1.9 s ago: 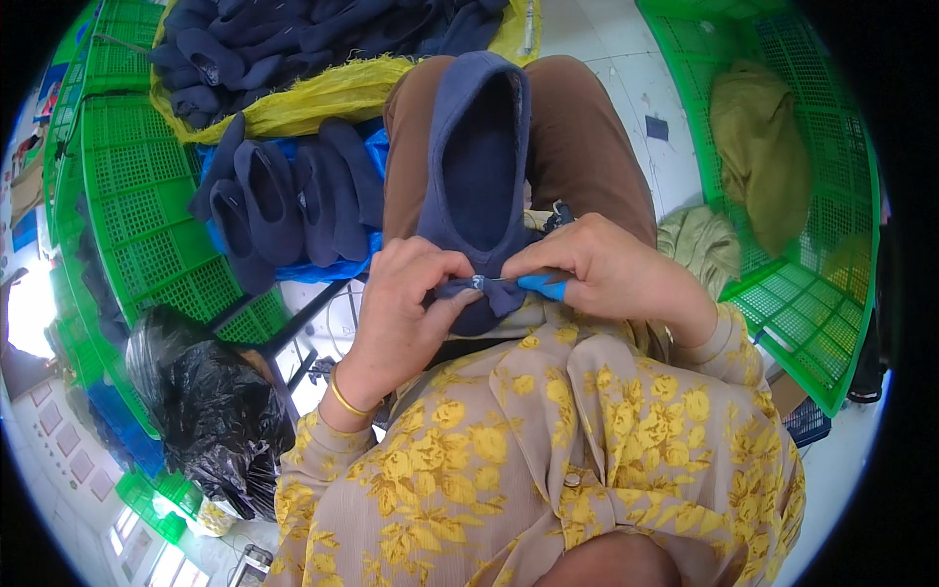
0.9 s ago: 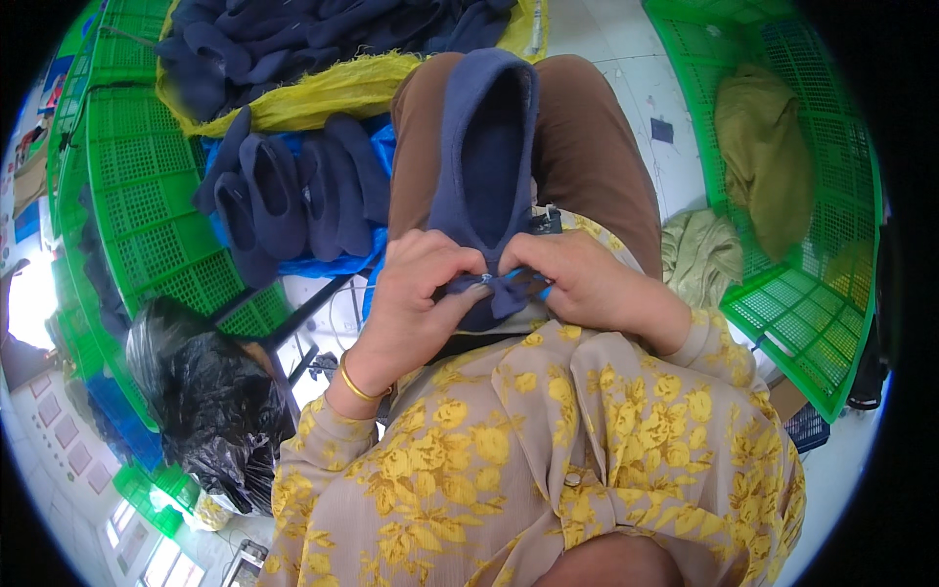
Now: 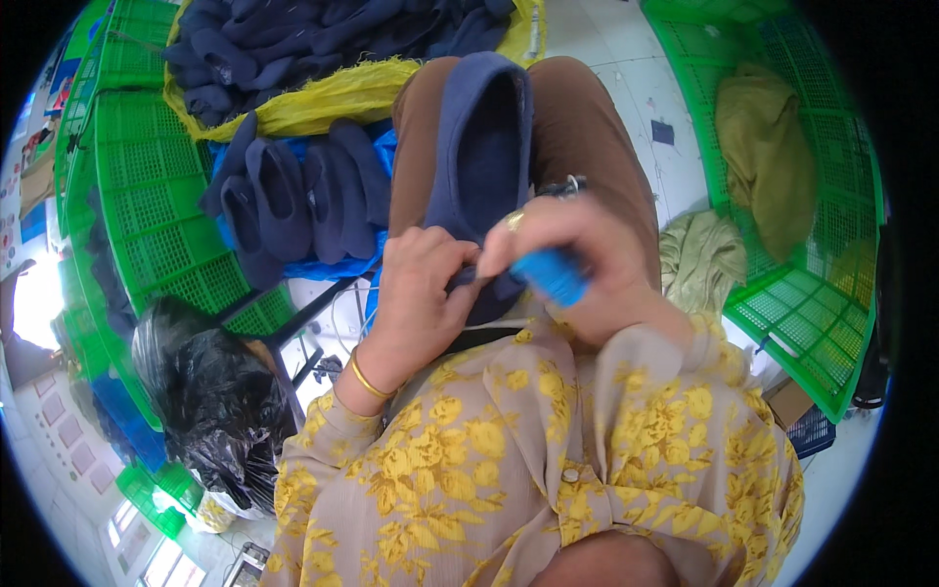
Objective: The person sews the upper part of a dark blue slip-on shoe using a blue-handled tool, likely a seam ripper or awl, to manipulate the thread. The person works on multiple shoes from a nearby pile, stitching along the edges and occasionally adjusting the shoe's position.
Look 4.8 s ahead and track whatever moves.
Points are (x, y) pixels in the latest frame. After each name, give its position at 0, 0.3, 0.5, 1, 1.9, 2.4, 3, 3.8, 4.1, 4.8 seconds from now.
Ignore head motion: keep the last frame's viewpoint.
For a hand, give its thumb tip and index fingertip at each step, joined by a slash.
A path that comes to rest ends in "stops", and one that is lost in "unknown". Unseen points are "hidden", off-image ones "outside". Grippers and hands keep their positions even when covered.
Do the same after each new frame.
black thread snips: (560, 220) (572, 239) (638, 226) (566, 254) (547, 242) (544, 239) (502, 243) (621, 140) (556, 231) (528, 257)
sewing needle with thread: hidden (507, 245) (506, 248) (505, 256) (492, 260) hidden hidden hidden (489, 252) hidden
left hand: (474, 282)/(477, 261) (468, 283)/(472, 270) (464, 285)/(471, 269) (467, 284)/(472, 268) (465, 284)/(468, 270) (466, 283)/(465, 268) (466, 285)/(464, 271) (469, 281)/(467, 267) (466, 280)/(462, 265) (463, 284)/(461, 271)
right hand: (520, 277)/(519, 259) (536, 259)/(531, 250) (585, 233)/(575, 227) (555, 276)/(522, 252) (537, 264)/(502, 253) (540, 262)/(493, 251) (494, 264)/(476, 240) (597, 145)/(570, 152) (529, 265)/(510, 251) (521, 285)/(520, 275)

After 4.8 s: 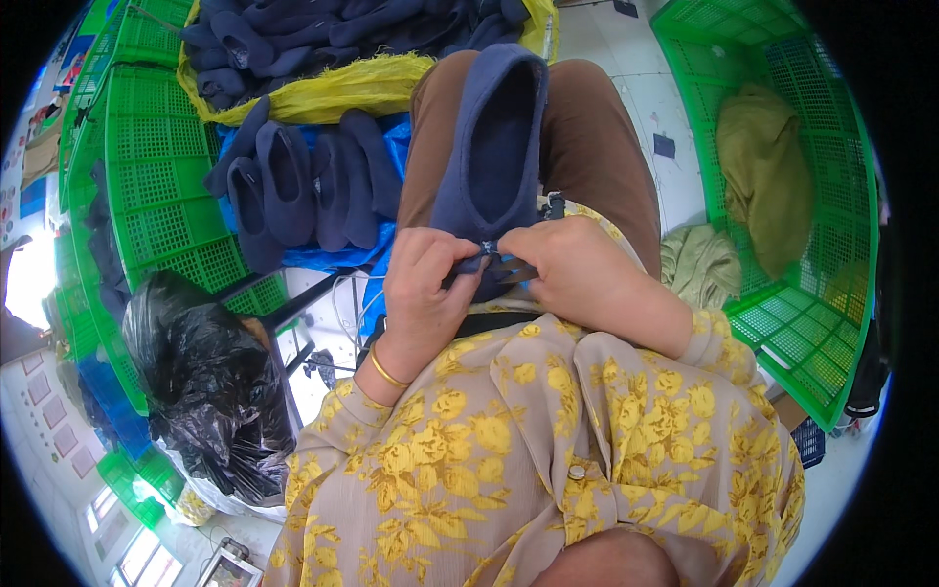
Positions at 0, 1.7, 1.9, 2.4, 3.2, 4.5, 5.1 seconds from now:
dark blue slip-on shoe with bow: (493, 167) (490, 161) (490, 150) (492, 146) (513, 151) (498, 204) (509, 210)
black thread snips: (534, 244) hidden hidden hidden hidden (678, 277) (660, 277)
left hand: (468, 268)/(468, 253) (472, 269)/(478, 255) (468, 271)/(476, 259) (469, 268)/(479, 257) (443, 229)/(467, 204) (509, 135)/(511, 136) (551, 153)/(539, 152)
right hand: (526, 270)/(526, 260) (506, 258)/(505, 231) (494, 257)/(484, 223) (499, 250)/(480, 228) (479, 207)/(469, 195) (645, 266)/(640, 257) (633, 276)/(644, 269)

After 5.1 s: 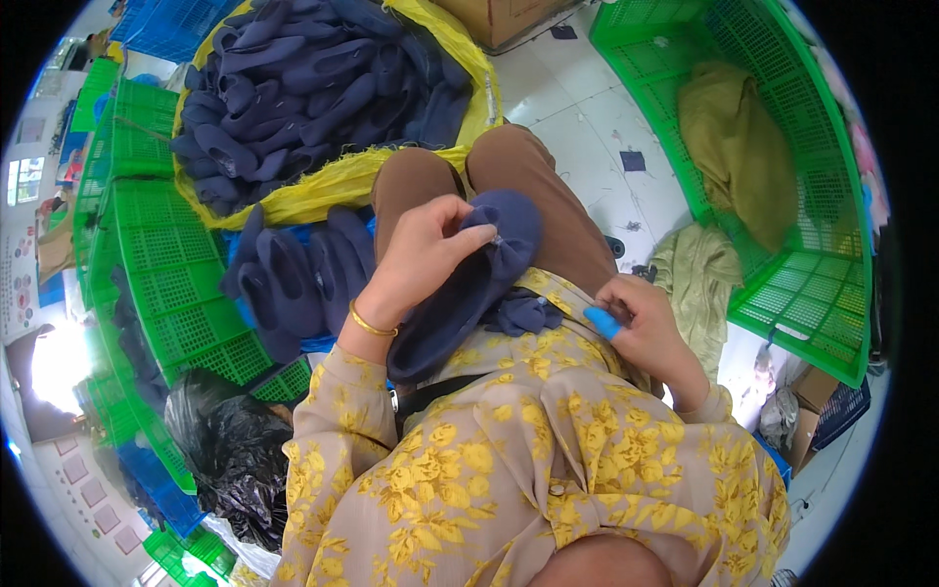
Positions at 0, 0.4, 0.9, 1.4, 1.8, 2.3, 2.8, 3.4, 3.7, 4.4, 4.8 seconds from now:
dark blue slip-on shoe with bow: (464, 288) (469, 286) (475, 288) (493, 289) (493, 286) (500, 283) (486, 290) stops
black thread snips: (621, 310) (584, 272) (569, 306) (579, 315) (639, 322) (640, 310) (565, 271) (558, 266) (558, 267) (557, 256) (557, 253)
left hand: (488, 229)/(480, 229) (490, 211)/(477, 223) (500, 200)/(475, 223) (509, 192)/(491, 218) (514, 231)/(491, 219) (502, 250)/(501, 238) (493, 237)/(495, 234) (492, 238)/(496, 233) (494, 237)/(498, 236) (495, 228)/(501, 234) (495, 229)/(503, 233)
right hand: (594, 316)/(603, 307) (530, 286)/(574, 281) (539, 332)/(575, 322) (549, 342)/(582, 334) (582, 342)/(624, 344) (613, 305)/(629, 315) (545, 279)/(531, 272) (536, 275)/(524, 265) (542, 280)/(525, 267) (537, 279)/(523, 254) (526, 272)/(524, 246)

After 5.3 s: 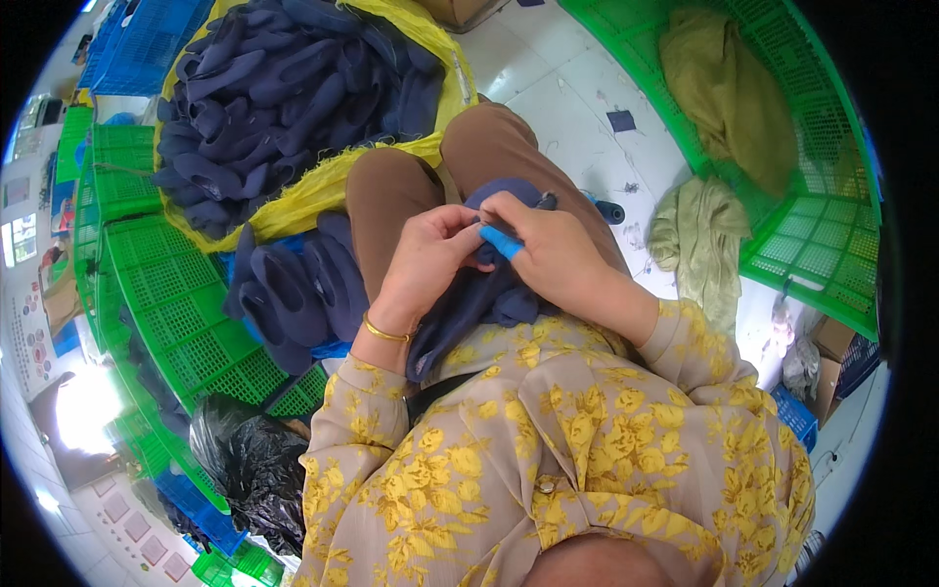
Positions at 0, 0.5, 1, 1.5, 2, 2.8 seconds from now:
dark blue slip-on shoe with bow: (468, 291) (483, 279) (493, 271) (486, 275) (474, 285) (485, 272)
black thread snips: (528, 219) (603, 150) (580, 372) (562, 302) (530, 221) (593, 184)
left hand: (485, 226)/(494, 220) (490, 220)/(489, 224) (488, 221)/(478, 216) (486, 249)/(484, 250) (481, 239)/(483, 241) (485, 234)/(464, 236)
right hand: (507, 241)/(498, 219) (551, 160)/(546, 145) (574, 437)/(532, 434) (553, 352)/(509, 344) (520, 251)/(499, 235) (563, 185)/(558, 182)

